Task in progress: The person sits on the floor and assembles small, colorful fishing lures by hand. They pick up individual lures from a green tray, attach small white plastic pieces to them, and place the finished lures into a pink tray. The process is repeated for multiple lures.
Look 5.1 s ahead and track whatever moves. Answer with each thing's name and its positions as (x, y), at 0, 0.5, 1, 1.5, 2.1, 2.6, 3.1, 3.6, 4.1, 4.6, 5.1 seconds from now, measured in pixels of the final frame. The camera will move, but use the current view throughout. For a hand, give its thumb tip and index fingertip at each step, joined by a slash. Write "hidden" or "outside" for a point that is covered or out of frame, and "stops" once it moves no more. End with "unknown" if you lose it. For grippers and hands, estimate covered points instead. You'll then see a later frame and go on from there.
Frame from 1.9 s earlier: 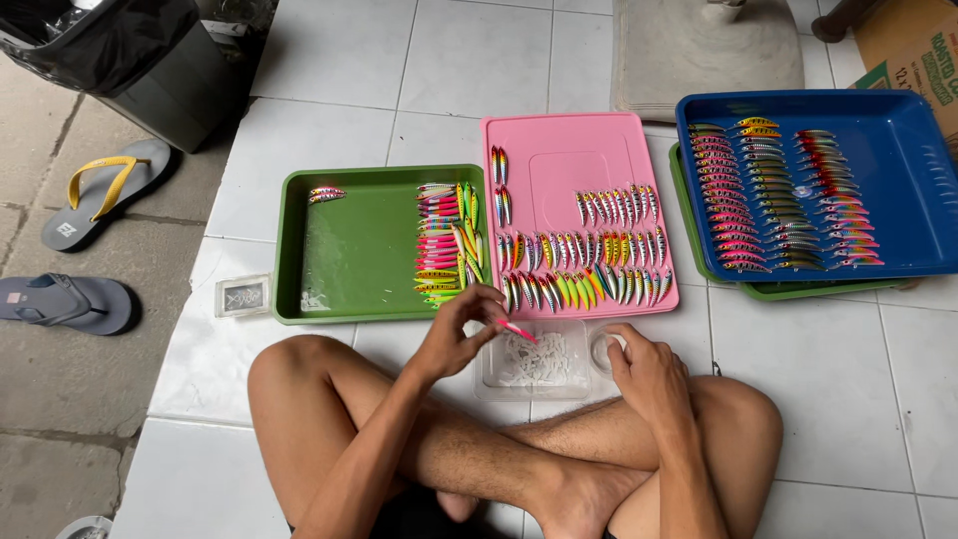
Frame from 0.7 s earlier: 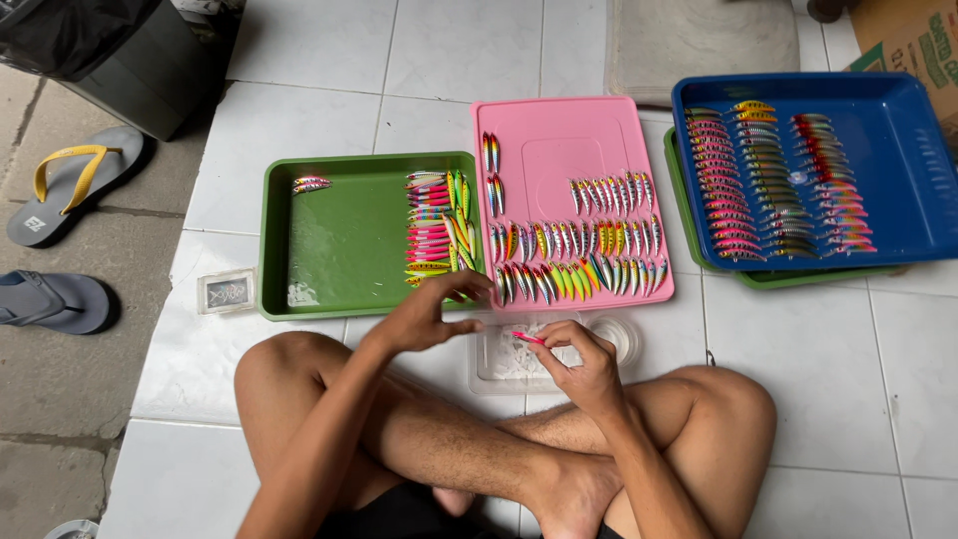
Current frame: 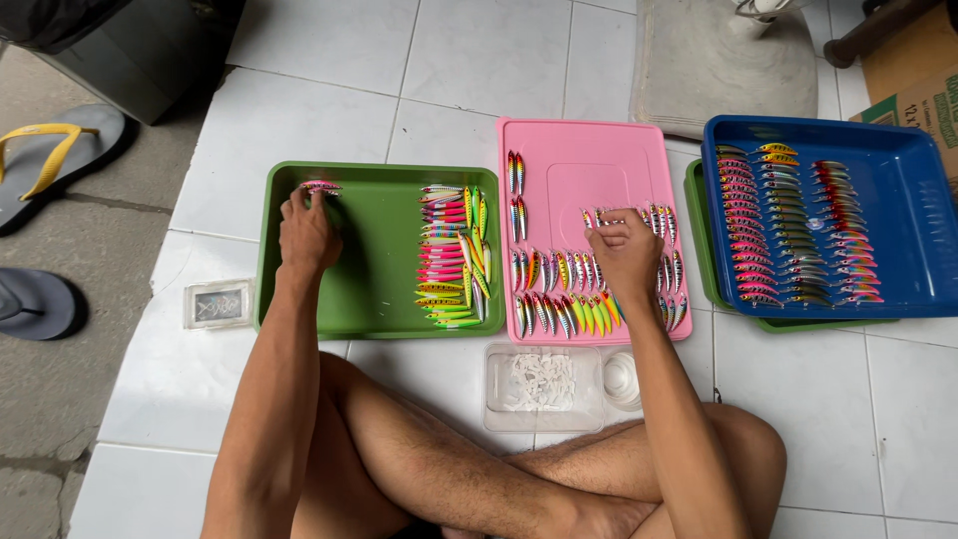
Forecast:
pink striped fishing lure: (325, 192) (339, 210) (409, 223) (536, 361) (557, 384) (553, 377) (577, 318) (582, 221) (581, 230) stops
pink striped fishing lure: (320, 184) (320, 184) (320, 184) (320, 184) (320, 184) (320, 184) (320, 184) (333, 199) (368, 216) (534, 331) (557, 368)
left hand: (337, 228)/(320, 195) (322, 224)/(321, 202) (394, 232)/(393, 202) (518, 347)/(524, 323) (537, 371)/(547, 333) (534, 374)/(547, 340) (326, 217)/(297, 189) (321, 220)/(318, 209) (356, 222)/(355, 213) (513, 326)/(517, 316) (550, 369)/(549, 342)
right hand: (590, 234)/(602, 221) (590, 231)/(605, 215) (627, 365)/(618, 355) (622, 383)/(610, 370) (552, 385)/(541, 364) (552, 379)/(560, 372) (571, 322)/(585, 314) (584, 235)/(593, 228) (622, 389)/(619, 373) (624, 386)/(614, 369) (566, 380)/(553, 366)

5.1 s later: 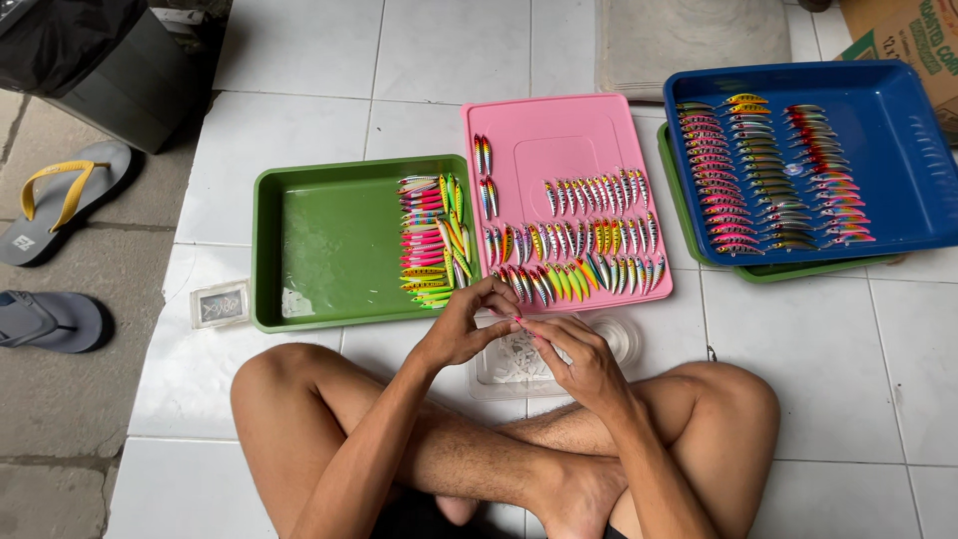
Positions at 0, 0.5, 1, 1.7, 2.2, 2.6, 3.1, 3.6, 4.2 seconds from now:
pink striped fishing lure: (519, 322) (521, 323) (536, 197) stops
purple and silver fishing lure: hidden hidden hidden hidden hidden (452, 265) (527, 313) (540, 315) (550, 312)
left hand: (522, 329)/(519, 303) (515, 326)/(515, 305) (444, 251)/(431, 239) (460, 287)/(456, 275) (453, 285)/(441, 289) (462, 278)/(458, 274) (541, 332)/(518, 285) (540, 353)/(530, 280) (449, 298)/(432, 267)
right hand: (534, 335)/(518, 322) (533, 332)/(542, 324) (539, 219)/(553, 203) (576, 304)/(587, 295) (614, 342)/(608, 340) (604, 353)/(594, 346) (538, 325)/(548, 294) (545, 323)/(550, 299) (554, 319)/(561, 332)

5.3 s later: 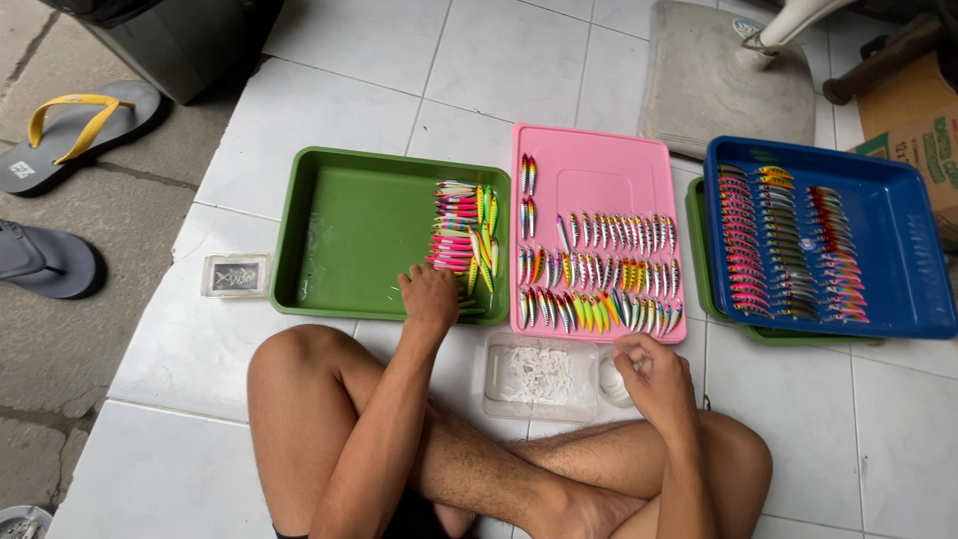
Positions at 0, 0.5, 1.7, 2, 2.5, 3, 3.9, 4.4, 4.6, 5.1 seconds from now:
purple and silver fishing lure: (563, 231) (563, 231) (563, 231) (564, 227) (565, 222) (566, 218) (600, 284) stops
yellow fishing lure: hidden (505, 298) (551, 323) (557, 221) (541, 217) (553, 209) stops
pink plastic tray: (597, 232) (597, 232) (597, 232) (597, 232) (597, 232) (597, 232) (597, 232) (596, 238) (595, 229) (561, 182)
green plastic tray: (394, 235) (394, 235) (394, 235) (394, 235) (394, 235) (394, 235) (394, 235) (394, 235) (394, 235) (352, 233)
left hand: (445, 290)/(445, 285) (495, 314)/(507, 289) (549, 337)/(549, 297) (517, 299)/(507, 272) (522, 297)/(516, 274) (521, 297)/(514, 274) (520, 303)/(514, 281) (513, 305)/(507, 272) (519, 308)/(510, 276) (469, 304)/(462, 264)
right hand: (618, 356)/(616, 350) (615, 389)/(604, 385) (560, 339)/(569, 329) (557, 240)/(567, 227) (544, 225)/(556, 215) (566, 231)/(571, 215) (568, 249)/(581, 235) (656, 341)/(704, 332) (644, 316)/(703, 307) (644, 243)/(684, 220)

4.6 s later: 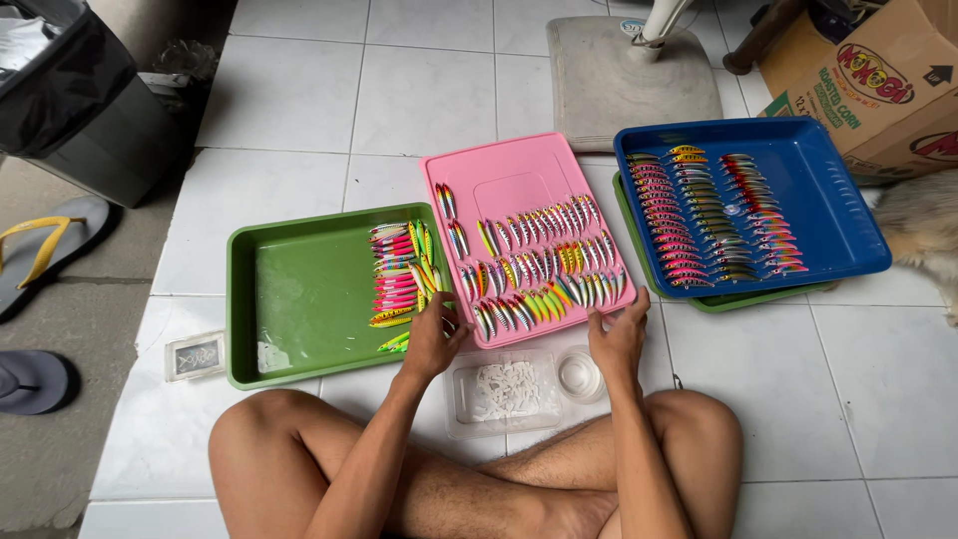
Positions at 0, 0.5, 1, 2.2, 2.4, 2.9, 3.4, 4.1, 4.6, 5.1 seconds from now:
yellow-green fishing lure: hidden hidden hidden hidden hidden hidden hidden hidden (356, 269) (378, 320)
pink plastic tray: (527, 240) (495, 203) (491, 194) (531, 267) stops
green plastic tray: (338, 293) (299, 291) (271, 288) (315, 307) stops
left hand: (471, 329)/(457, 300) (425, 335)/(410, 298) (403, 329)/(377, 290) (439, 357)/(432, 322) (441, 356)/(431, 320) (440, 318)/(424, 299) (399, 302)/(378, 300) (392, 285)/(387, 286) (374, 275)/(371, 279) (398, 332)/(400, 341)
right hand: (589, 311)/(642, 290) (583, 241)/(613, 212) (590, 182)/(583, 172) (620, 221)/(606, 199) (625, 244)/(615, 216) (638, 299)/(642, 283) (574, 259)/(577, 231) (610, 417)/(603, 375) (615, 465)/(608, 426) outside

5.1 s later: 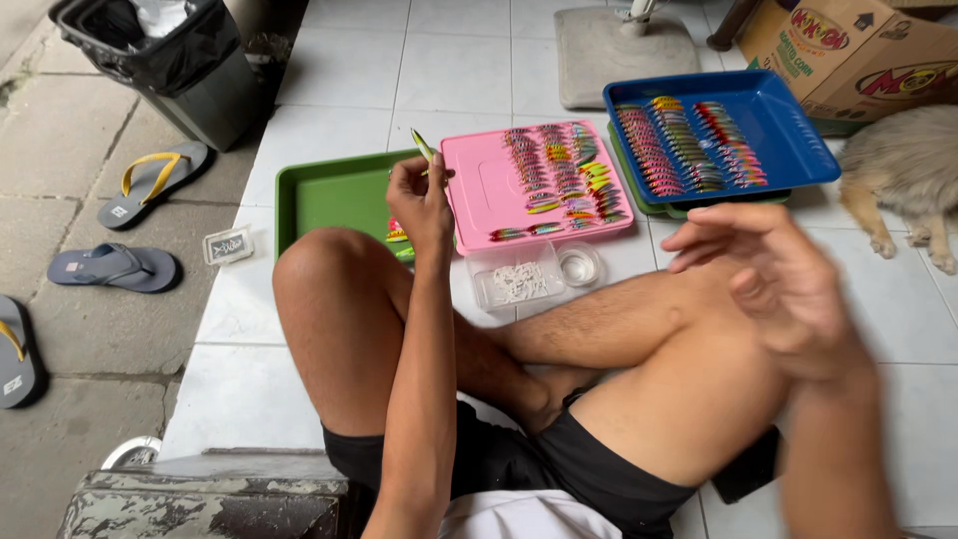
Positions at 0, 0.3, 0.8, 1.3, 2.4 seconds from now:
yellow-green fishing lure: (422, 145) (397, 157) (365, 196) (423, 168) (498, 236)
left hand: (435, 154)/(435, 165) (411, 165)/(404, 166) (372, 202)/(369, 200) (429, 173)/(426, 166) (492, 244)/(497, 233)
right hand: (737, 279)/(705, 218) (828, 187)/(797, 120) (642, 222)/(635, 205) (624, 274)/(630, 256) (567, 284)/(597, 249)

